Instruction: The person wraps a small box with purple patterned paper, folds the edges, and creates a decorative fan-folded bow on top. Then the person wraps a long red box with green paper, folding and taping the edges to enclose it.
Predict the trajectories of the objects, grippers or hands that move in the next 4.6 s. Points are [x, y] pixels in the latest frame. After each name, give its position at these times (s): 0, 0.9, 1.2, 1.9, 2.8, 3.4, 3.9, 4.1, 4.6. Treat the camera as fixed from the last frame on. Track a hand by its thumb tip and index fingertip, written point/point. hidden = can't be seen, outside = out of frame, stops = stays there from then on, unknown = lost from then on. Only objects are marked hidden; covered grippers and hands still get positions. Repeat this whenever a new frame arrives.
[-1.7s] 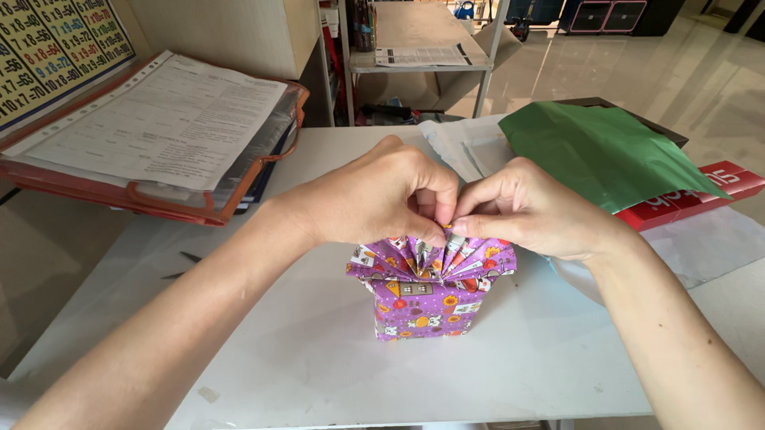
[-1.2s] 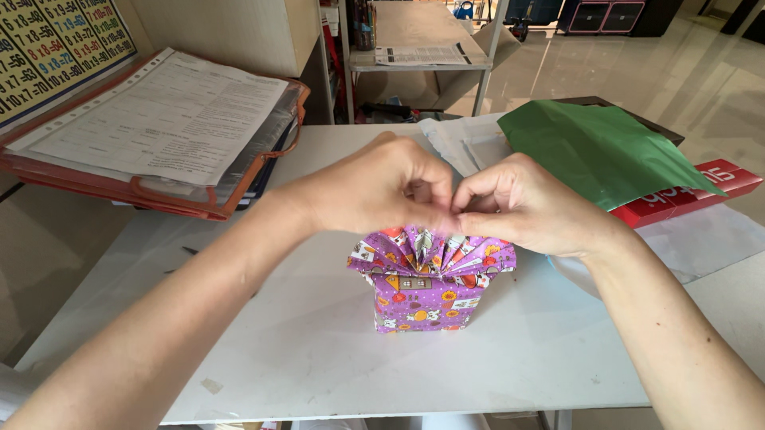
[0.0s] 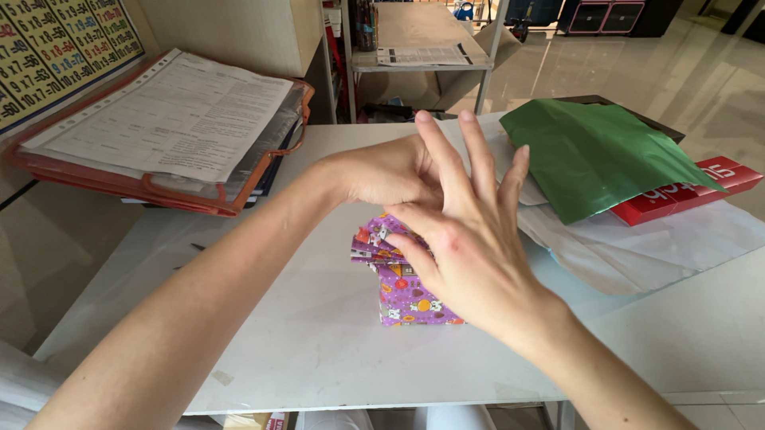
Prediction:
purple wrapped gift with fan bow: [412, 277] [430, 275] [433, 275] [422, 266] [427, 282] [424, 284] [425, 287] [421, 287] [427, 284]
left hand: [439, 211]/[452, 214] [422, 235]/[413, 227] [402, 224]/[398, 227] [384, 302]/[386, 255] [399, 235]/[390, 231] [441, 225]/[434, 227] [474, 241]/[456, 217] [439, 234]/[433, 228] [384, 340]/[371, 236]
right hand: [391, 242]/[392, 213] [500, 249]/[494, 241] [511, 276]/[504, 216] [450, 297]/[440, 260] [433, 317]/[437, 254] [426, 313]/[432, 263] [427, 317]/[429, 256] [424, 317]/[427, 256] [493, 312]/[506, 300]

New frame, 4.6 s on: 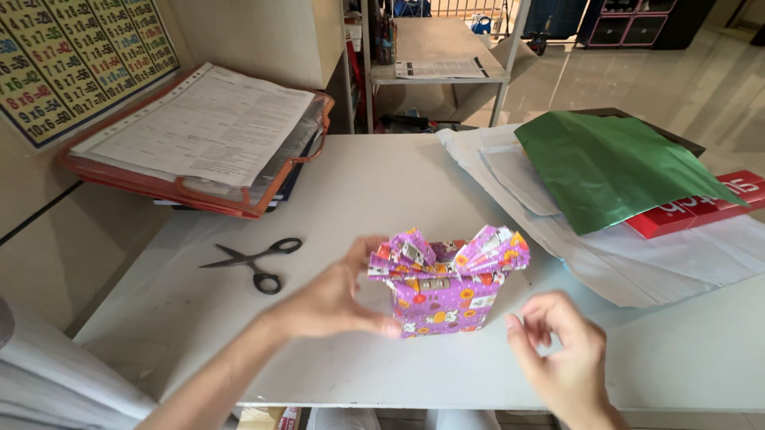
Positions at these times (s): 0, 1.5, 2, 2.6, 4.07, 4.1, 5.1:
purple wrapped gift with fan bow: [443, 287] [379, 192] [421, 207] [472, 203] [451, 216] [451, 212] [472, 165]
left hand: [401, 339]/[390, 239] [373, 255]/[362, 223] [407, 258]/[399, 224] [401, 239]/[410, 229] [404, 258]/[405, 227] [403, 255]/[404, 225] [392, 224]/[395, 199]
right hand: [508, 317]/[521, 306] [579, 244]/[574, 205] [458, 258]/[447, 226] [477, 258]/[464, 234] [482, 259]/[468, 234] [481, 257]/[467, 232] [468, 226]/[455, 201]

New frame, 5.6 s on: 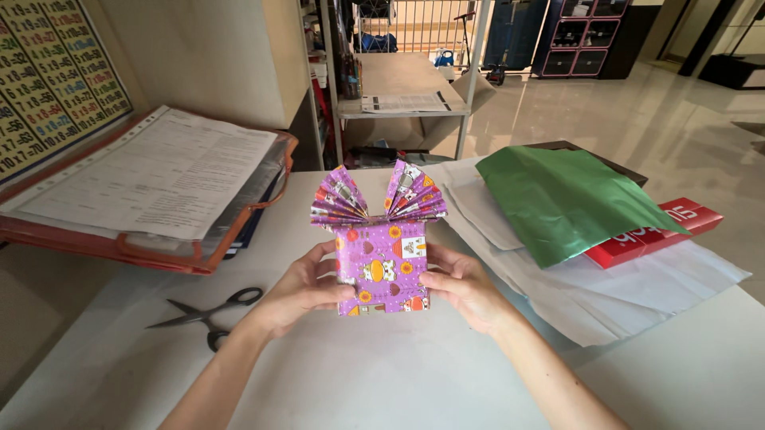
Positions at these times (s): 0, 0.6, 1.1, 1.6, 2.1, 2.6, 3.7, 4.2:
purple wrapped gift with fan bow: [380, 246] [340, 213] [336, 189] [344, 188] stops
green wrapping paper with grey back: [565, 199] [565, 199] [556, 191] [615, 163] [567, 238] [444, 295] [372, 343] [378, 349]
left hand: [352, 293]/[346, 246] [329, 248]/[306, 203] [328, 220]/[305, 186] [333, 244]/[289, 215] [360, 271]/[331, 226] [341, 271]/[327, 237] [373, 328]/[347, 285] [375, 340]/[343, 289]
right hand: [422, 278]/[411, 244] [512, 224]/[516, 193] [591, 257]/[555, 207] [659, 217]/[670, 205] [648, 184]/[633, 183] [503, 227]/[486, 230] [386, 339]/[390, 287] [403, 341]/[412, 288]

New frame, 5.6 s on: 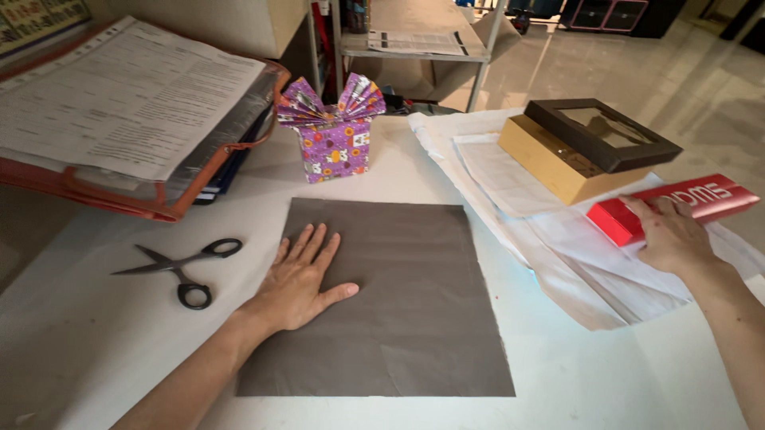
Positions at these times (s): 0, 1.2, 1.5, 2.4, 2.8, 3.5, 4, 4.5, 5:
green wrapping paper with grey back: [377, 296] [377, 296] [377, 296] [366, 308] [367, 271] [369, 288] [388, 284] [380, 290] [361, 293]
long red Swatch box: [673, 207] [523, 225] [386, 287] [361, 301] [363, 317] [330, 308] [373, 299] [367, 309] [300, 342]
left hand: [354, 289]/[331, 234] [357, 265]/[334, 217] [296, 229]/[308, 221] [303, 337]/[309, 261] [308, 343]/[313, 268] [305, 304]/[309, 282] [307, 352]/[335, 273] [311, 329]/[305, 290] [301, 318]/[295, 299]
right hand: [647, 250]/[626, 193] [488, 276]/[456, 206] [354, 324]/[317, 243] [381, 403]/[371, 373] [404, 406]/[383, 381] [397, 306]/[418, 296] [464, 279]/[454, 281] [457, 340]/[463, 310] [436, 335]/[435, 295]

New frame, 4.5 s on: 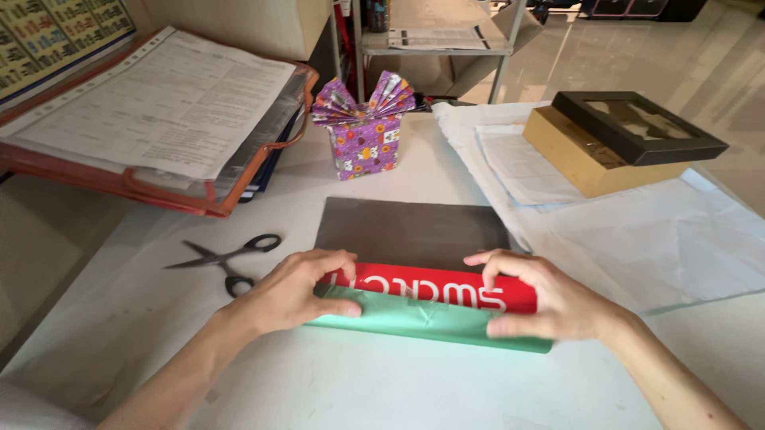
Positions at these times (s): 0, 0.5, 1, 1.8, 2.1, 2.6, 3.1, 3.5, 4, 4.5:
green wrapping paper with grey back: [424, 277] [406, 279] [403, 280] [405, 275] [411, 277] [421, 280] [425, 279] [425, 282] [415, 265] [415, 251]
long red Swatch box: [433, 287] [413, 278] [406, 278] [410, 278] [411, 280] [419, 285] [423, 287] [425, 287] [422, 274] [421, 254]
left hand: [351, 316]/[343, 280] [341, 306]/[334, 288] [326, 284]/[340, 272] [355, 300]/[351, 271] [349, 267]/[356, 269] [356, 270]/[366, 270] [337, 363]/[363, 277] [340, 347]/[361, 288] [342, 299]/[354, 267] [352, 259]/[355, 232]
right hand: [492, 329]/[497, 300] [470, 324]/[468, 286] [469, 321]/[461, 287] [464, 304]/[479, 294] [467, 308]/[483, 298] [478, 314]/[491, 306] [478, 317]/[486, 306] [481, 316]/[471, 307] [469, 300]/[462, 264] [458, 257]/[455, 228]

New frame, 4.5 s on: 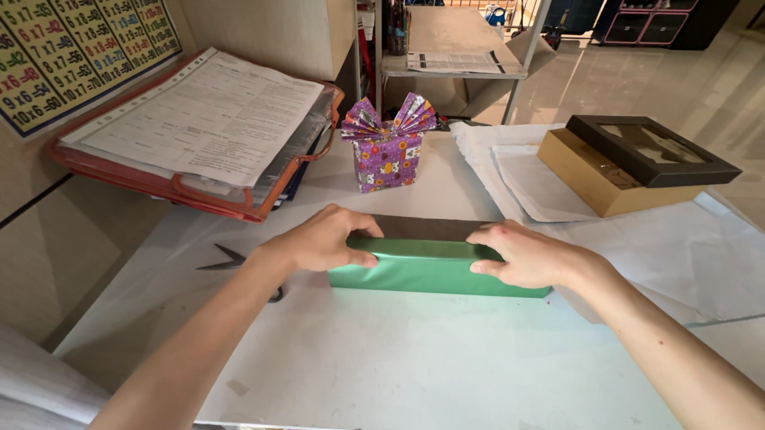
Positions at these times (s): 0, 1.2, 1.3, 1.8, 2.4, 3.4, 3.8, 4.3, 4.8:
green wrapping paper with grey back: [436, 259] [426, 261] [426, 263] [416, 295] [419, 307] [423, 324] [427, 331] [427, 326] [426, 322]
long red Swatch box: [439, 265] [428, 263] [428, 265] [418, 300] [421, 313] [427, 337] [427, 363] stops
left hand: [373, 268]/[376, 242] [374, 238]/[368, 242] [373, 241]/[364, 246] [405, 265]/[401, 238] [403, 286]/[392, 268] [402, 284]/[393, 273] [402, 277]/[388, 269] [398, 275]/[383, 264] [397, 272]/[382, 260]
right hand: [474, 270]/[471, 241] [448, 272]/[457, 237] [441, 300]/[452, 239] [448, 338]/[427, 261] [454, 352]/[431, 284] [441, 365]/[431, 299] [465, 412]/[444, 356] [465, 399]/[448, 381] [467, 410]/[447, 377]

